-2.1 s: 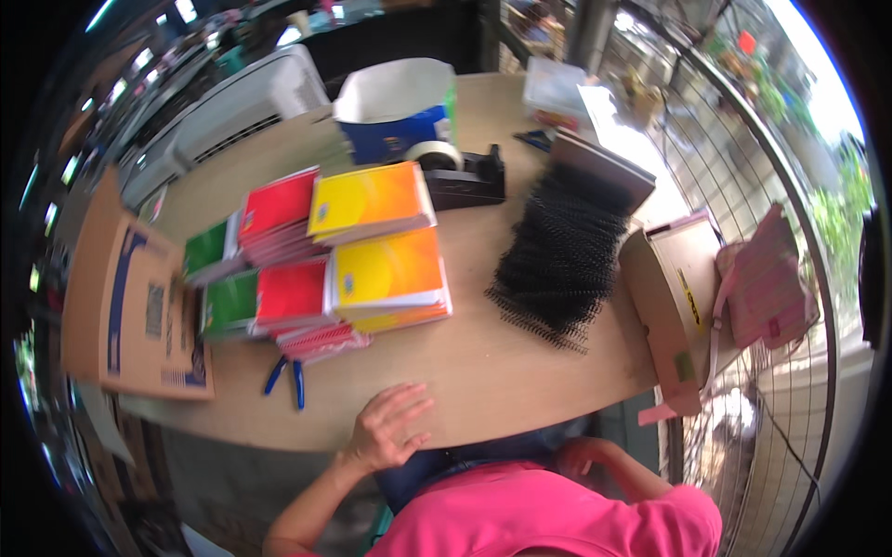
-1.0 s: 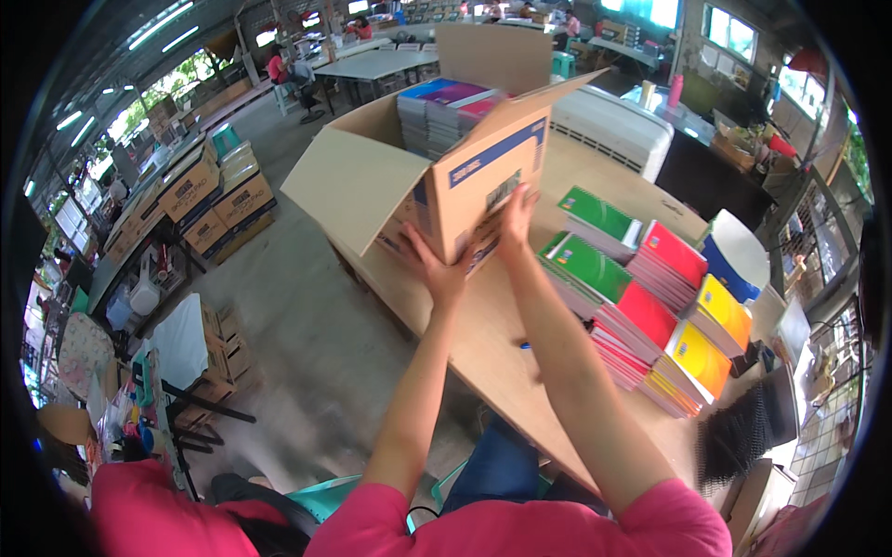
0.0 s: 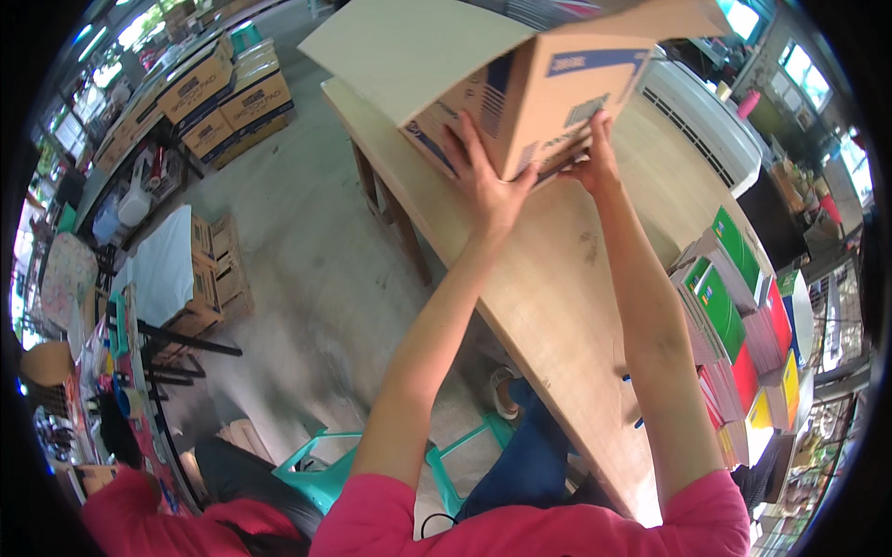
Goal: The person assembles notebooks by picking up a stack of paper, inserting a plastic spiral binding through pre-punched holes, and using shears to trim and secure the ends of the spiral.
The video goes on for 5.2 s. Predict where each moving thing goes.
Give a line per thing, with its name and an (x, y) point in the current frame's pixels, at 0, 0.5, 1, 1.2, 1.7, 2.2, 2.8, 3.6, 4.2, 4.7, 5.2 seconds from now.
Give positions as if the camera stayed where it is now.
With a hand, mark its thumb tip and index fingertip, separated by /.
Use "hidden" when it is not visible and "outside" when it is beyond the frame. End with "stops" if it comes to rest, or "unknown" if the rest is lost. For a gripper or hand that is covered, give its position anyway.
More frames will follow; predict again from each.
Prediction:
open cardboard box: (523, 84) (487, 61) (530, 56) (555, 72) stops
blue-handled cutters: (634, 400) (634, 400) (634, 400) (634, 400) (634, 400) (634, 400) (654, 369) (697, 489) (743, 473) (745, 440) (745, 440)
stack of yellow notebooks: (764, 411) (764, 411) (764, 411) (764, 411) (732, 415) (720, 380) (749, 412) stops
left hand: (535, 166)/(458, 112) (493, 140)/(415, 107) (508, 158)/(435, 122) (670, 409)/(686, 361) (664, 420)/(704, 413) (663, 394)/(701, 384) (633, 385)/(638, 347) (664, 502)/(696, 484) (722, 487)/(750, 463) (715, 491)/(724, 478) (703, 499)/(716, 488)
right hand: (600, 108)/(605, 121) (548, 82)/(568, 96) (646, 523)/(668, 503) (773, 483)/(774, 459) (758, 417)/(755, 388) (757, 389)/(757, 369) (741, 498)/(754, 464) (719, 517)/(736, 468) outside/(691, 545) (723, 523)/(736, 517) (744, 505)/(751, 505)

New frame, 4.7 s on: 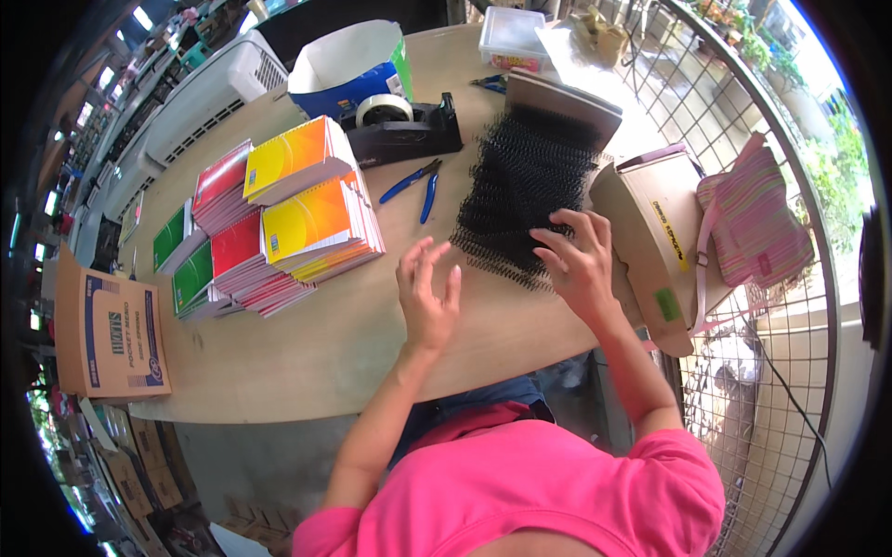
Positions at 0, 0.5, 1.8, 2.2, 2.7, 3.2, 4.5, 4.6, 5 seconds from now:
pile of black spiral coils: (519, 195) (519, 195) (543, 193) (539, 174) (491, 188) (508, 240) (528, 195) stops
left hand: (456, 268)/(445, 248) (458, 289)/(450, 268) (535, 222)/(512, 246) (530, 195)/(493, 225) (481, 214)/(445, 240) (477, 221)/(439, 263) (442, 209)/(444, 191) (437, 236)/(437, 218) (503, 332)/(493, 294)
right hand: (544, 251)/(541, 232) (528, 213)/(530, 203) (550, 131)/(567, 113) (535, 117)/(558, 108) (502, 149)/(532, 141) (526, 186)/(550, 213) (512, 304)/(498, 301) (510, 309)/(497, 305) (520, 287)/(506, 275)

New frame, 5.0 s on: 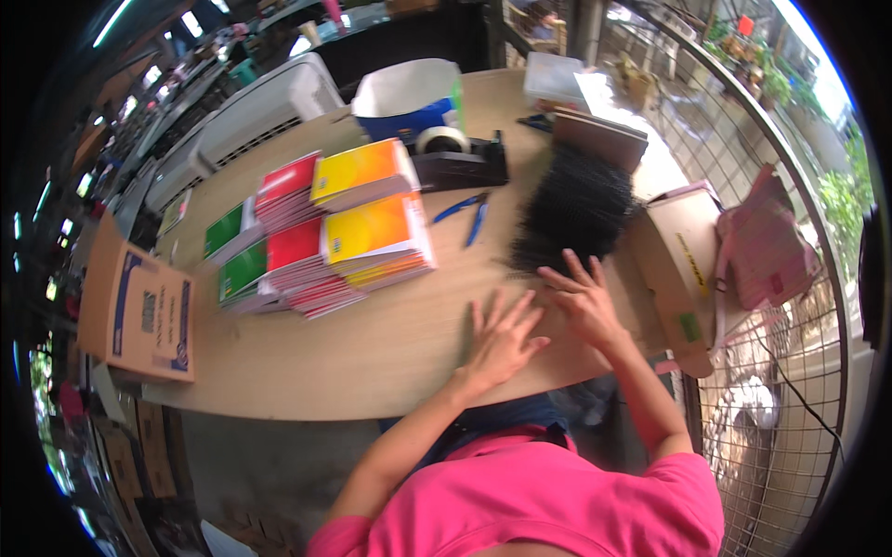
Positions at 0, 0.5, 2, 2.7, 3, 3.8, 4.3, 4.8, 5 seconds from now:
stack of yellow notebooks: (376, 240) (386, 233) (395, 249) (402, 240) stops
single yellow-orange notebook: hidden hidden (390, 242) (393, 228) (393, 228) (389, 223) (394, 218) (395, 217) (386, 218)
left hand: (538, 341)/(533, 305) (385, 303)/(368, 286) (376, 259)/(402, 248) (339, 239)/(313, 208) (362, 190)/(353, 152) (373, 228)/(340, 201) (419, 241)/(423, 220) (423, 241)/(439, 218) (419, 240)/(448, 228)
right hand: (558, 301)/(547, 289) (441, 212)/(435, 225) (409, 217)/(417, 230) (428, 206)/(441, 161) (416, 175)/(401, 144) (467, 241)/(478, 202) (486, 254)/(493, 230) (485, 265)/(487, 248) (501, 235)/(503, 221)

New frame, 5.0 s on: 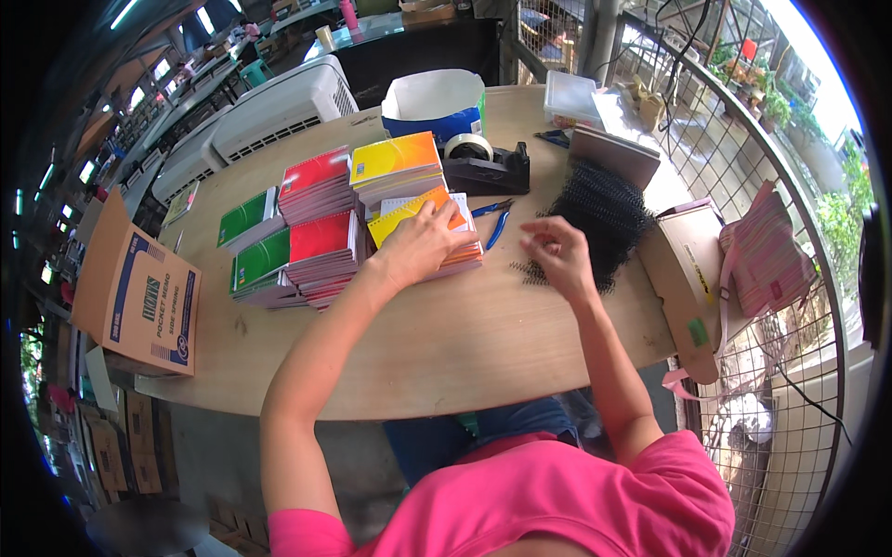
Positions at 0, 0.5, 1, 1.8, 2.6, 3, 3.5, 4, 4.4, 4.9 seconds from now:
blue-handled cutters: (553, 138) (553, 138) (541, 146) (307, 174) stops
single yellow-orange notebook: (415, 217) (413, 216) (404, 227) (408, 220) (428, 214) (398, 235) (432, 212) (434, 215) (450, 216) (483, 290)
left hand: (444, 242)/(472, 231) (440, 241)/(462, 230) (440, 254)/(465, 242) (464, 247)/(471, 235) (450, 240)/(466, 227) (467, 255)/(468, 231) (500, 230)/(501, 212) (468, 227)/(469, 207) (457, 236)/(465, 204) (455, 287)/(422, 244)
right hand: (524, 239)/(526, 227) (566, 171)/(566, 159) (542, 144)/(543, 138) (325, 154)/(310, 137) (492, 241)/(489, 236) (498, 235)/(496, 232) (508, 220)/(508, 195) (501, 241)/(503, 211) (503, 242)/(506, 221) (513, 288)/(507, 271)

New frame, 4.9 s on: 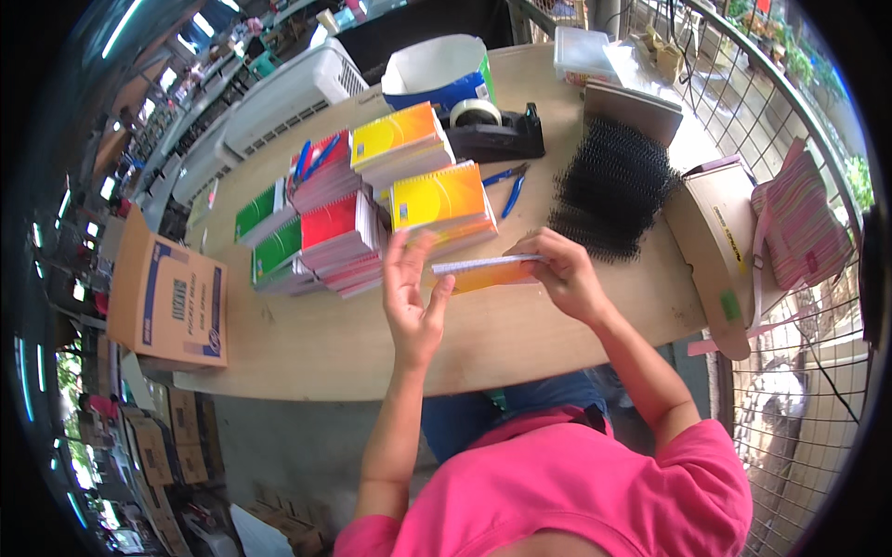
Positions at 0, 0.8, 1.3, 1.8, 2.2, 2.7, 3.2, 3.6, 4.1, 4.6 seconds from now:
single yellow-orange notebook: (488, 272) (494, 289) (490, 287) (497, 291) (498, 295) (496, 302) (489, 308) (484, 306) (483, 309) (494, 310)
single black spiral coil: hidden hidden hidden hidden hidden (560, 275) (558, 289) (551, 292) stops
left hand: (457, 270)/(418, 229) (480, 295)/(461, 277) (480, 289)/(475, 283) (495, 291)/(479, 286) (492, 295)/(475, 293) (502, 301)/(478, 297) (503, 307)/(469, 299) (499, 307)/(465, 294) (505, 308)/(473, 301) (506, 308)/(475, 303)
right hand: (523, 265)/(514, 249) (512, 283)/(518, 263) (518, 283)/(523, 273) (571, 252)/(570, 243) (571, 236)/(568, 225) (550, 281)/(544, 272) (545, 299)/(537, 291) (535, 300)/(529, 284) (530, 307)/(522, 285) (530, 309)/(526, 291)

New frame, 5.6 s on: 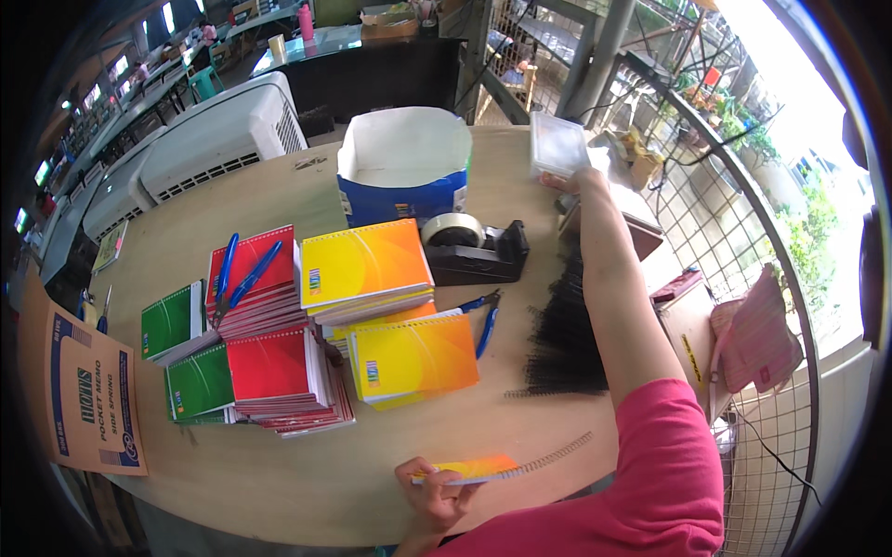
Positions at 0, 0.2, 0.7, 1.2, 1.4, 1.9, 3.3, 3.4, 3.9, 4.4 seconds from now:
single yellow-orange notebook: (467, 471) (472, 473) (462, 478) (452, 506) (452, 492) (462, 478) (487, 457) (490, 458) (490, 454) (475, 462)
single black spiral coil: (545, 458) (551, 464) (546, 459) (532, 497) (534, 478) (541, 474) (525, 454) (518, 460) (502, 443) (484, 444)
dark gray pad: hidden (582, 189) (532, 382) (508, 454) (512, 442) (525, 470) (522, 458) (505, 459) (530, 441) (562, 436)
left hand: (487, 481)/(452, 474) (490, 485)/(459, 477) (485, 478)/(449, 473) (478, 507)/(439, 499) (471, 492)/(436, 487) (486, 476)/(448, 467) (451, 451)/(444, 447) (454, 451)/(447, 447) (449, 456)/(439, 445) (438, 460)/(435, 447)
right hand: (545, 183)/(570, 190) (561, 189)/(582, 190) (540, 399)/(522, 341) (531, 427)/(485, 448) (535, 445)/(487, 438) (535, 469)/(502, 450) (523, 452)/(500, 440) (511, 446)/(497, 429) (525, 444)/(513, 416) (472, 302)/(494, 303)

